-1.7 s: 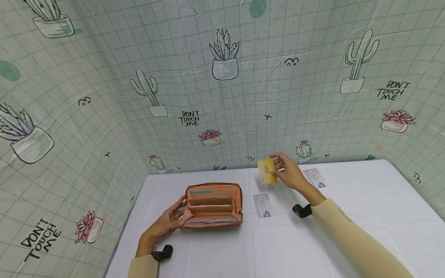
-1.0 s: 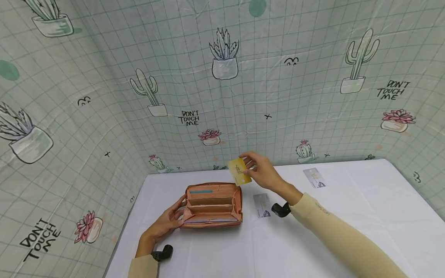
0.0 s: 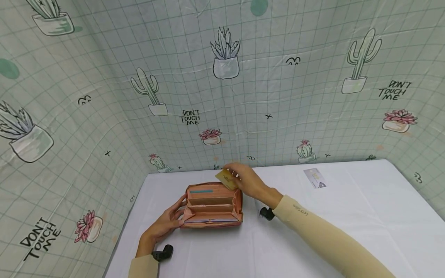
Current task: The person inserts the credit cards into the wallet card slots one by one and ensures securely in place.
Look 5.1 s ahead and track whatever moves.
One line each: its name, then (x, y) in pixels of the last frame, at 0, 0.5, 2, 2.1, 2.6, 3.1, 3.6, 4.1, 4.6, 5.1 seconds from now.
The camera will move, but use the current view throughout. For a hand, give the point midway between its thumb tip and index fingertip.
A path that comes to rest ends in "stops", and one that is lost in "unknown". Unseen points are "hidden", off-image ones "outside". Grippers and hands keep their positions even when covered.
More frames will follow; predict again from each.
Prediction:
yellow credit card: (227, 180) (227, 182) (224, 187) stops
right hand: (230, 173) (228, 175) (222, 186) (222, 187) (222, 187) (223, 187) (223, 188) stops

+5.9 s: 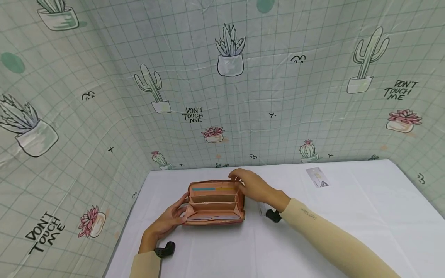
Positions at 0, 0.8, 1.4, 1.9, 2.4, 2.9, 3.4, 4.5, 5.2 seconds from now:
silver credit card: (264, 208) (265, 203) (265, 203) (265, 203) (266, 203) (263, 186) (238, 173) (202, 184) (202, 189)
right hand: (234, 180) (265, 199) (267, 202) (268, 202) (268, 201) (265, 178) (240, 165) (205, 177) (203, 183)

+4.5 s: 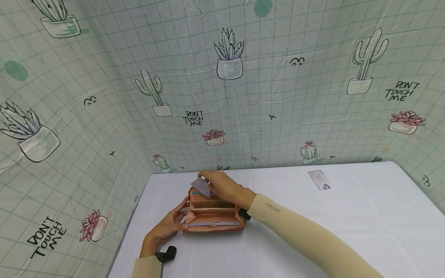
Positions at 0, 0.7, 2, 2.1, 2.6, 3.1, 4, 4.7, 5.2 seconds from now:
right hand: (206, 179) (204, 185) (203, 185) (203, 185) (203, 186) (202, 183) (205, 187) (206, 192) (206, 194)

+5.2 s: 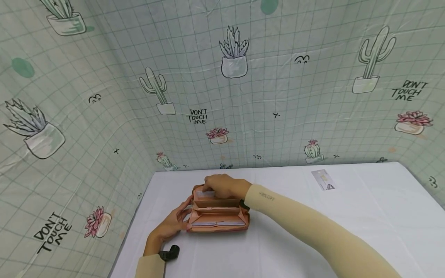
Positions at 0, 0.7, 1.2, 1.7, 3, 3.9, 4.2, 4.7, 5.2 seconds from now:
silver credit card: (323, 180) (323, 180) (323, 180) (323, 180) (323, 180) (324, 178) (323, 178) (321, 178) (310, 178)
right hand: (210, 192) (210, 192) (213, 193) (215, 187) (310, 172) (328, 177) (327, 178) (327, 181) (316, 173)

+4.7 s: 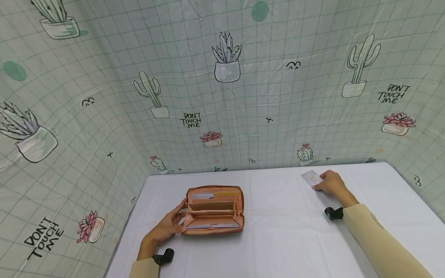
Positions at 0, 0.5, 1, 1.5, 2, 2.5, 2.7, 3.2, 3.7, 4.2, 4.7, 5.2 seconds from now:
silver credit card: (313, 179) (302, 179) (277, 174) (251, 175) (231, 179) (226, 185) (225, 186) (225, 189) stops
right hand: (320, 182) (309, 175) (283, 172) (258, 173) (240, 177) (233, 183) (233, 184) (231, 185) (230, 186) (232, 187) (230, 187) (226, 187)

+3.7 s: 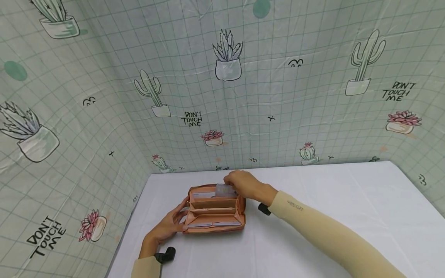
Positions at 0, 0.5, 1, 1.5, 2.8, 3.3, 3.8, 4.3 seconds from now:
right hand: (231, 185) (233, 186) (232, 186) (227, 186) (230, 195) (232, 194) (232, 191) unknown

